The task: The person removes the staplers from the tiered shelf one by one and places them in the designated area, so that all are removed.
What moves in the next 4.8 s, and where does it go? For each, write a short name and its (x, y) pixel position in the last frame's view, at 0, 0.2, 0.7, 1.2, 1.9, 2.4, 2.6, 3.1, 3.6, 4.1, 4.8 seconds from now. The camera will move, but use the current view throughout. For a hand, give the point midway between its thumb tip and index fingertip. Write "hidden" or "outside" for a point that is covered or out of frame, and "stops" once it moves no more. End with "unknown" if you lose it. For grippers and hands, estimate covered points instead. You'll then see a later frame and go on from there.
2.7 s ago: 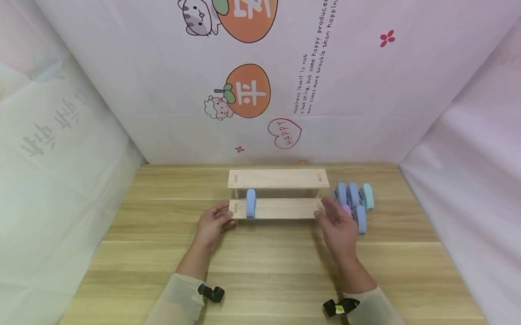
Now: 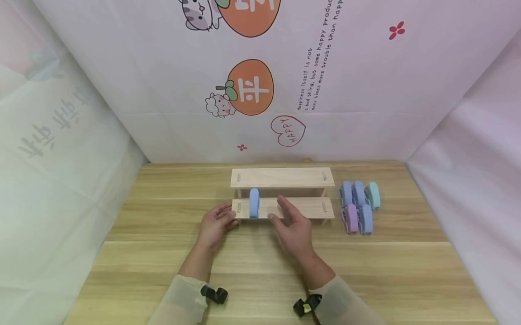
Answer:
light blue stapler: (254, 202) (254, 202) (254, 202) (254, 202) (254, 202) (254, 202) (254, 202) (254, 202) (255, 202) (256, 203) (272, 201)
right hand: (280, 207) (278, 207) (273, 206) (266, 205) (260, 203) (258, 202) (257, 203) (258, 203) (259, 202) (260, 203) (276, 202)

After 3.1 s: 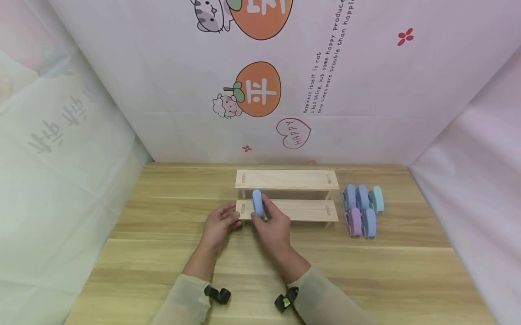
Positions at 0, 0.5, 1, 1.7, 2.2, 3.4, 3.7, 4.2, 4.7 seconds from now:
light blue stapler: (258, 203) (259, 203) (260, 205) (276, 203) (282, 203) (297, 202) (300, 202) (307, 202) (315, 203)
right hand: (263, 204) (264, 203) (265, 204) (281, 203) (287, 203) (302, 202) (306, 202) (313, 203) (321, 204)

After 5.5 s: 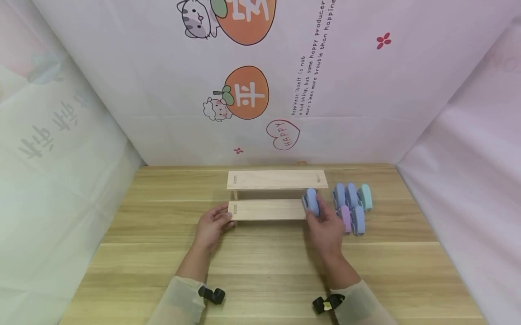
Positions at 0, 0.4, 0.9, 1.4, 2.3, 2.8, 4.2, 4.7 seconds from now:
light blue stapler: (313, 202) (317, 203) (322, 203) (326, 204) (338, 205) (346, 206) (363, 210) (369, 212)
right hand: (317, 203) (322, 203) (327, 204) (332, 205) (343, 207) (352, 208) (370, 210) (375, 212)

